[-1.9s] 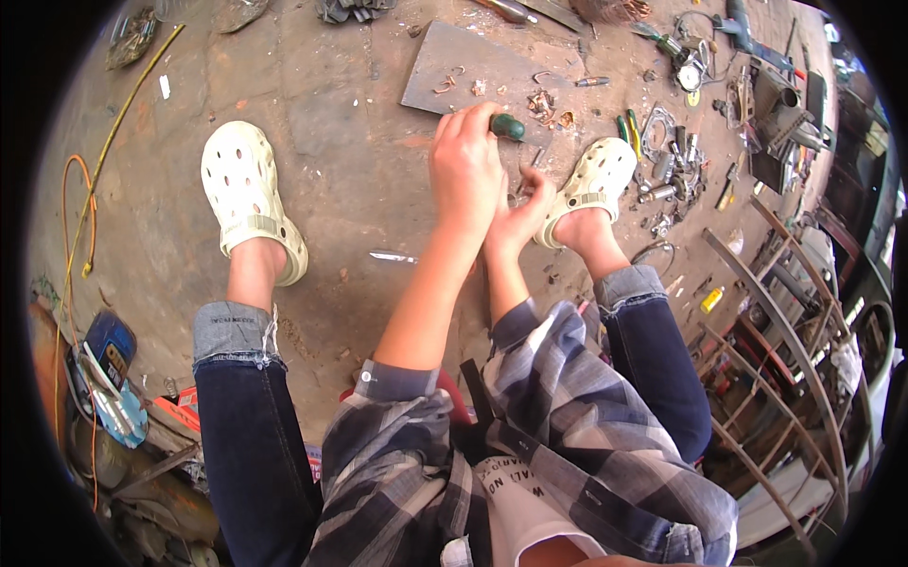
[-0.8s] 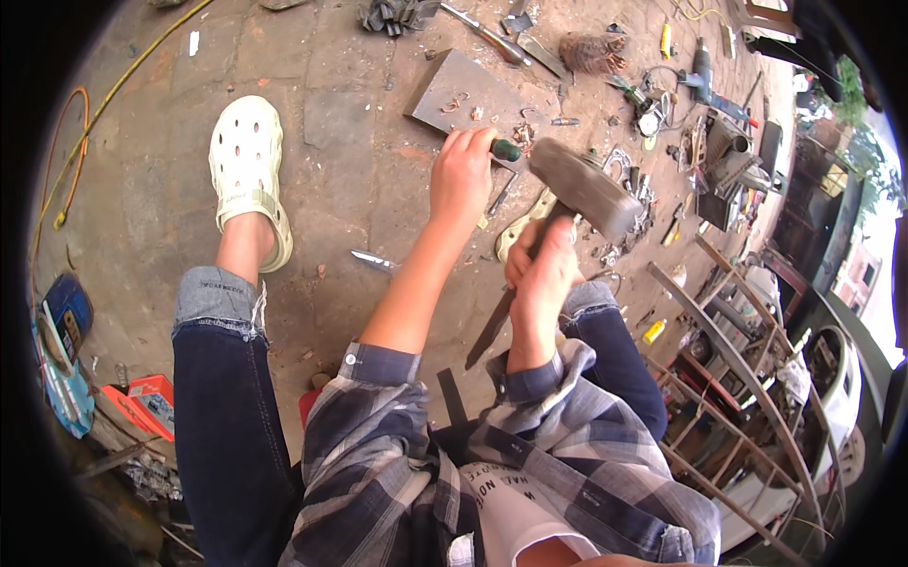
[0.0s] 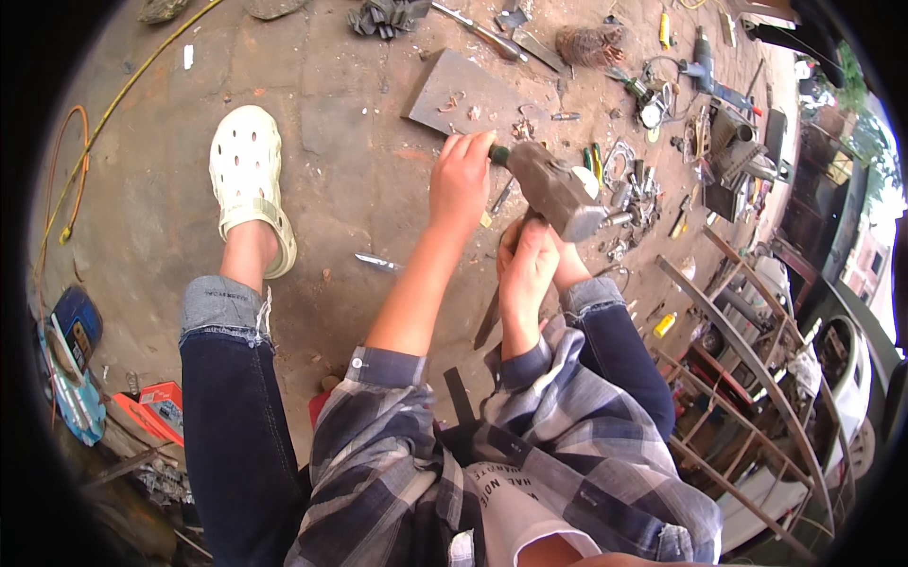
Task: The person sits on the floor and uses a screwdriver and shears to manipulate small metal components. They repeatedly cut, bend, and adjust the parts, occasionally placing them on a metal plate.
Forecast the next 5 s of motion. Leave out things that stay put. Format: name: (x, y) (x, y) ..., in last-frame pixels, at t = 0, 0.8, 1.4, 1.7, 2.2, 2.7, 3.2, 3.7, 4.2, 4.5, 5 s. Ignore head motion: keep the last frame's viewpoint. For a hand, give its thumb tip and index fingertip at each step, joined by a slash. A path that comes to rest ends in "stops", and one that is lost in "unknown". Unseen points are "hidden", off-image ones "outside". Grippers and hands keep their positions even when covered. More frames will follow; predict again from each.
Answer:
green-handled screwdriver: (498, 155) (387, 142) (430, 135) (509, 178) outside outside outside outside outside (372, 530) (328, 439)
sledge hammer with dark handle: (542, 210) (463, 225) (465, 251) stops
flat pointed metal blade: (502, 196) (502, 196) (502, 196) (502, 196) (502, 196) (502, 196) (502, 196) (502, 196) (502, 196) (502, 196) (534, 178)
small copper wire piece: hidden hidden (462, 141) (577, 205) (656, 539) outside outside outside outside (431, 464) (376, 383)
left hand: (487, 160)/(494, 141) (400, 133)/(401, 127) (448, 136)/(446, 131) (559, 191)/(559, 177) (640, 550)/(638, 546) outside outside outside outside (406, 495)/(402, 483) (364, 398)/(346, 391)
right hand: (538, 220)/(508, 245) (457, 228)/(483, 224) (469, 146)/(476, 139) (584, 216)/(604, 205) (658, 528)/(675, 530) (623, 559)/(645, 560) (629, 566)/(647, 563) outside (701, 336)/(694, 317) (500, 181)/(501, 185) (503, 175)/(508, 183)

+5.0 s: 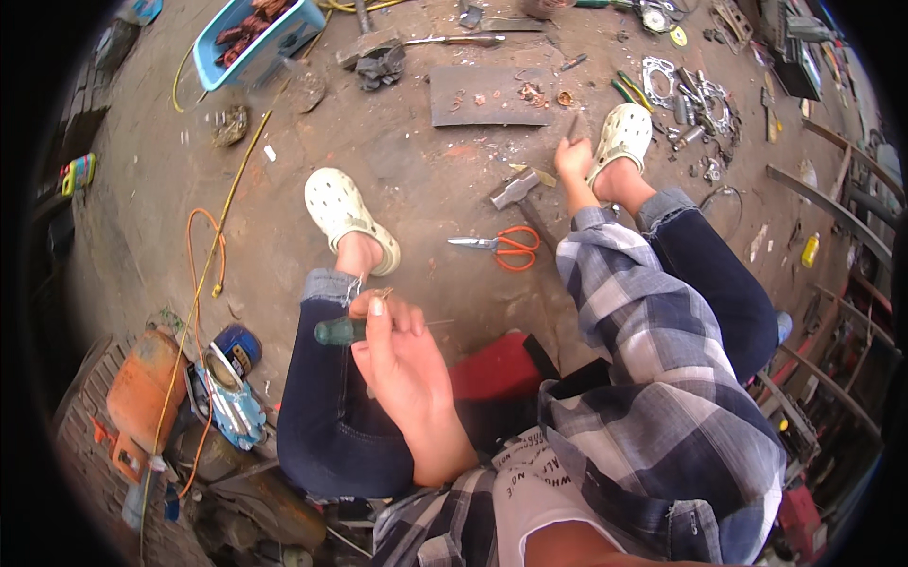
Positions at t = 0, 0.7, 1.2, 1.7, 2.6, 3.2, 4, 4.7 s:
green-handled screwdriver: (352, 330) (355, 468) (360, 467) (359, 458) (375, 403) (420, 466) (398, 502) (420, 497)
flat pointed metal blade: (573, 128) outside outside outside hidden outside outside outside
small copper wire piece: (384, 293) (378, 434) (387, 432) (384, 419) (406, 364) (473, 430) (436, 465) (449, 453)
left hand: (374, 302)/(367, 301) (369, 453)/(357, 428) (374, 450)/(375, 430) (374, 440)/(366, 414) (401, 383)/(391, 361) (465, 449)/(447, 431) (437, 482)/(418, 460) (450, 456)/(430, 457)
right hand: (561, 138)/(572, 143) (529, 436)/(502, 418) (520, 401)/(504, 385) (516, 394)/(504, 378) (520, 352)/(525, 327) (494, 432)/(483, 410) (566, 437)/(534, 427) (558, 417)/(546, 409)

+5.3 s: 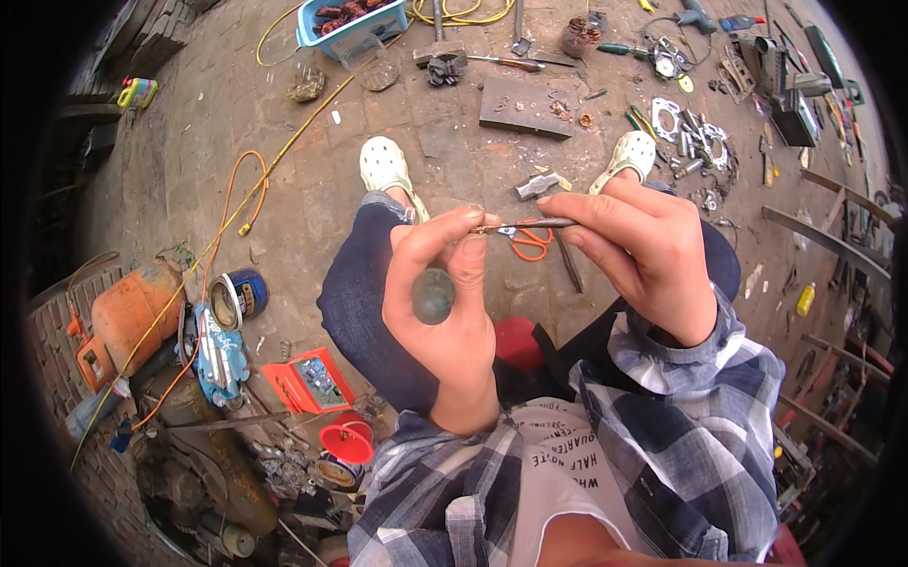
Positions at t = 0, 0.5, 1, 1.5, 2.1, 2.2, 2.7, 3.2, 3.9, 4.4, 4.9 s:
green-handled screwdriver: (433, 293) (415, 290) (407, 294) (405, 290) (403, 212) (398, 181) (314, 67) (333, 57) (481, 114) (537, 109) (531, 108)
flat pointed metal blade: (541, 224) (536, 231) (520, 225) (512, 227) (591, 139) (616, 120) (669, 137) (652, 119) (559, 183) (523, 208) (523, 208)
small copper wire piece: (481, 230) (479, 235) (468, 227) (464, 228) (445, 166) (431, 148) hidden hidden hidden hidden hidden
left hand: (480, 234)/(468, 218) (475, 245)/(465, 220) (463, 242)/(446, 214) (458, 244)/(445, 216) (429, 173)/(427, 156) (418, 150)/(418, 142) (342, 60)/(337, 57) (356, 56)/(357, 55) (487, 128)/(477, 121) (539, 118)/(534, 104) (535, 120)/(526, 114)
right hand: (572, 235)/(563, 207) (564, 240)/(556, 214) (547, 241)/(543, 213) (534, 242)/(526, 212) (604, 190)/(576, 141) (625, 178)/(599, 132) (674, 170)/(659, 144) (654, 156)/(649, 128) (494, 239)/(494, 233) (543, 157)/(550, 151) (543, 144)/(548, 140)

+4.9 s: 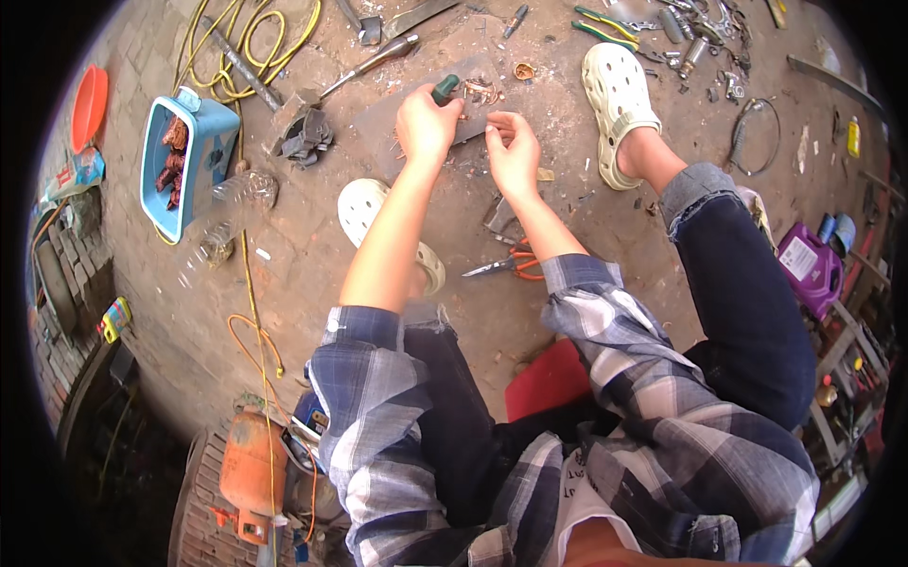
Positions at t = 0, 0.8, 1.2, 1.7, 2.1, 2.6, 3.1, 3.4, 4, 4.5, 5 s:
green-handled screwdriver: (444, 91) (466, 131) (428, 178) (391, 165) (367, 180) (337, 218) (333, 247) (381, 288) (371, 325) (367, 347) (383, 315)
small copper wire piece: hidden (477, 102) (449, 136) (437, 138) (425, 153) (408, 199) (408, 207) (423, 231) (411, 250) (414, 280) (396, 241)
left hand: (458, 105)/(443, 103) (464, 113)/(458, 104) (443, 145)/(435, 135) (428, 144)/(420, 136) (411, 158)/(407, 149) (383, 205)/(394, 199) (397, 210)/(387, 203) (421, 229)/(402, 223) (407, 269)/(393, 247) (413, 307)/(401, 279) (399, 253)/(379, 232)
right hand: (488, 129)/(491, 120) (483, 112)/(477, 107) (458, 140)/(449, 126) (451, 145)/(442, 130) (436, 159)/(430, 147) (427, 202)/(414, 190) (421, 208)/(409, 195) (435, 223)/(425, 217) (418, 256)/(412, 229) (419, 289)/(433, 300) (414, 240)/(406, 238)

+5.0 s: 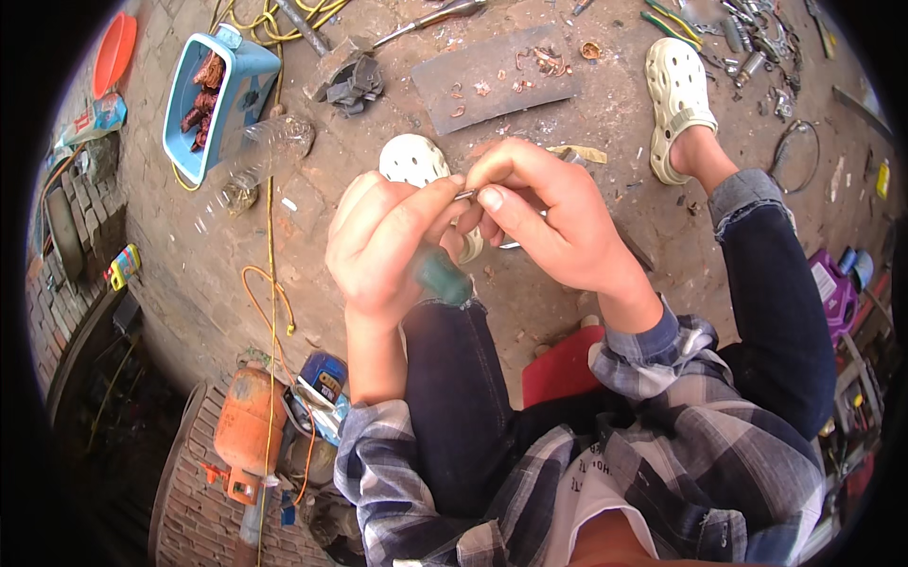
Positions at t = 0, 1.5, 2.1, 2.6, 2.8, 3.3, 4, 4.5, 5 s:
green-handled screwdriver: (441, 275) (380, 161) (449, 161) (526, 141) (539, 134) (531, 118) (523, 113) (512, 112) (536, 97)
small copper wire piece: (465, 196) hidden hidden hidden (466, 112) (456, 107) (458, 107) (463, 106) (463, 100)
left hand: (464, 210)/(451, 182) (405, 131)/(400, 128) (475, 148)/(469, 136) (499, 144)/(486, 114) (471, 122)/(463, 104) (465, 110)/(458, 106) (466, 108)/(459, 104) (461, 112)/(456, 105) (462, 105)/(454, 98)
right hand: (487, 196)/(476, 193) (481, 112)/(482, 104) (490, 131)/(493, 108) (495, 135)/(502, 126) (509, 122)/(511, 119) (500, 118)/(513, 118) (493, 110)/(506, 111) (490, 111)/(504, 110) (506, 94)/(510, 93)

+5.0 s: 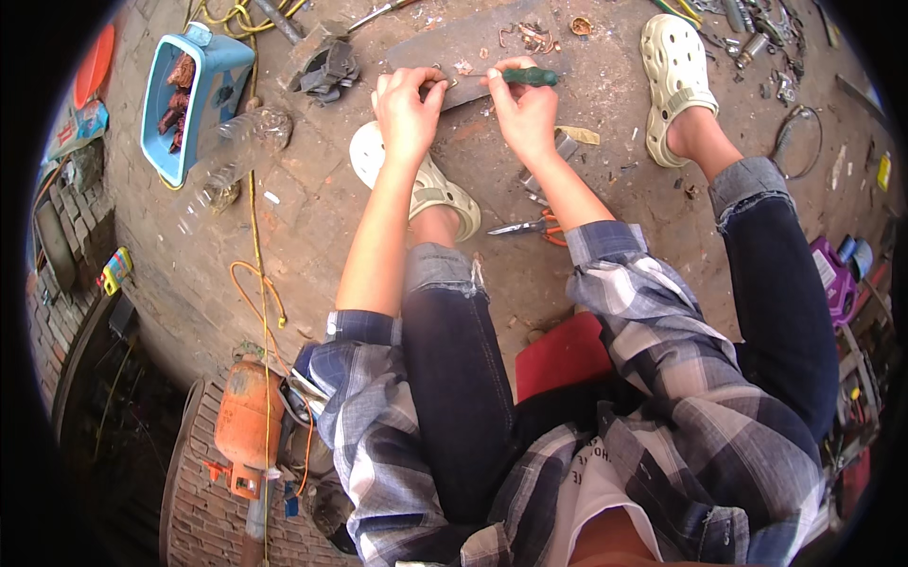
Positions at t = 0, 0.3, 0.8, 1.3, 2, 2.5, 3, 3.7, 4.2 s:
green-handled screwdriver: (522, 77) (515, 83) (548, 113) (556, 111) (508, 82) (499, 79) (507, 75) (489, 51) (481, 44)
left hand: (444, 86)/(435, 80) (435, 97)/(426, 80) (431, 143)/(421, 137) (418, 93)/(418, 86) (433, 89)/(428, 81) (434, 91)/(423, 82) (437, 92)/(419, 88) (437, 70)/(435, 58) (488, 53)/(492, 28)
right hand: (490, 73)/(494, 72) (484, 82)/(484, 79) (520, 112)/(519, 110) (529, 113)/(528, 111) (482, 96)/(494, 106) (481, 97)/(491, 104) (490, 91)/(504, 96) (467, 70)/(467, 62) (457, 69)/(456, 56)

